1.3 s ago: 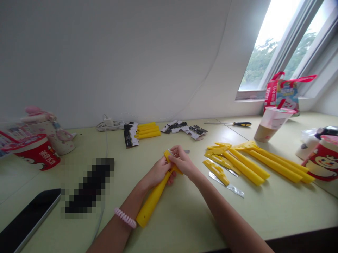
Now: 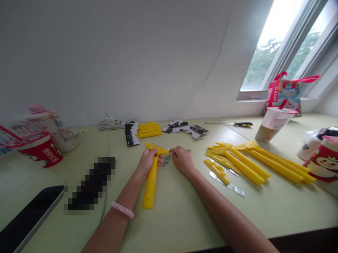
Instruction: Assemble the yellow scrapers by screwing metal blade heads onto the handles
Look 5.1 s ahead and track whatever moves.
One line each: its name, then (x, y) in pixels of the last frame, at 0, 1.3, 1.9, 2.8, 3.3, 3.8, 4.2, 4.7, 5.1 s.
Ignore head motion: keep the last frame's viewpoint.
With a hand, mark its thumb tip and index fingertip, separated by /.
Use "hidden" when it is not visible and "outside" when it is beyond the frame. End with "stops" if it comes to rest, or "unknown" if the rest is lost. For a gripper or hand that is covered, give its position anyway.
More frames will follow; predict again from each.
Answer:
yellow scraper: (152, 175) (157, 180) (157, 180) (171, 156) (173, 154) (173, 154) (173, 154) (160, 152) (153, 164)
left hand: (158, 149)/(157, 150) (168, 154)/(168, 155) (170, 154)/(169, 155) (174, 163)/(180, 153) (170, 167)/(179, 155) (175, 167)/(182, 157) (170, 166)/(180, 156) (165, 153)/(166, 142) (161, 147)/(153, 141)
right hand: (174, 153)/(169, 153) (173, 158)/(172, 157) (173, 159)/(171, 159) (180, 154)/(178, 155) (180, 154)/(180, 155) (180, 154)/(179, 154) (180, 153)/(179, 154) (183, 143)/(176, 147) (172, 157)/(170, 156)

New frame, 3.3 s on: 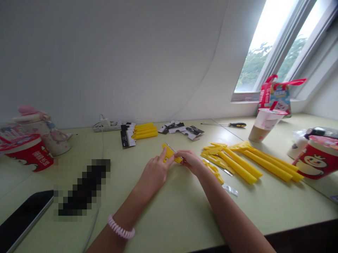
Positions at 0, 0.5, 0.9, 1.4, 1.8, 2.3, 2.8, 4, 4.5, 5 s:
yellow scraper: (168, 155) (169, 155) (168, 155) (155, 154) (148, 166) (153, 169) (154, 169) (154, 172) (154, 170) (149, 168)
left hand: (165, 168)/(175, 156) (170, 168)/(177, 158) (165, 168)/(175, 157) (159, 155)/(161, 143) (156, 149)/(148, 142) (161, 152)/(154, 146) (162, 154)/(155, 148) (165, 158)/(161, 151) (164, 157)/(159, 150) (156, 154)/(150, 148)
right hand: (176, 155)/(175, 156) (175, 155)/(174, 155) (175, 154)/(174, 155) (178, 144)/(172, 148) (168, 158)/(166, 157) (168, 159)/(166, 159) (171, 158)/(170, 160) (174, 154)/(173, 155) (176, 148)/(175, 148) (185, 149)/(183, 149)

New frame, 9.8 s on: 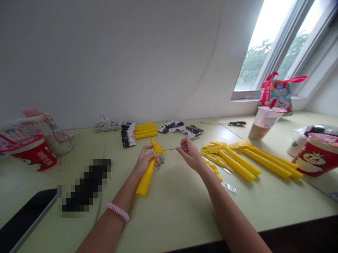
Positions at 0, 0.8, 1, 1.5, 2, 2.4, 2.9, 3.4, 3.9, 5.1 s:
right hand: (178, 146)/(181, 148) (182, 144)/(184, 149) (180, 146)/(182, 148) (183, 145)/(184, 146) (181, 146)/(183, 147) (181, 145)/(183, 145) (181, 145)/(182, 147) (181, 144)/(183, 150) (177, 147)/(181, 150) (178, 154)/(175, 151)

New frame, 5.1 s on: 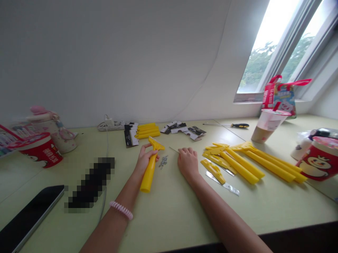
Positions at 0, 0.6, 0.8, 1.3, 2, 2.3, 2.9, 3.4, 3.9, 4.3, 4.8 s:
yellow scraper: (151, 164) (151, 165) (151, 165) (152, 166) (160, 173) (160, 174) (151, 166) (152, 166) (154, 167) stops
small screwdriver with red collar: (177, 151) (174, 149) (174, 149) (174, 149) hidden hidden (180, 156) (187, 141) (179, 142) (179, 142) (179, 145)
left hand: (158, 151)/(151, 145) (158, 151)/(152, 145) (159, 151)/(153, 145) (159, 152)/(154, 145) (171, 162)/(168, 153) (171, 164)/(168, 154) (159, 152)/(153, 146) (159, 153)/(154, 146) (162, 154)/(157, 147) stops
right hand: (181, 155)/(177, 152) (166, 162)/(167, 163) (167, 161)/(167, 163) (173, 158)/(172, 160) (175, 151)/(174, 153) (176, 152)/(175, 153) (183, 158)/(186, 155) (193, 141)/(191, 139) (187, 142)/(186, 140) (187, 142)/(186, 139) (185, 144)/(185, 147)

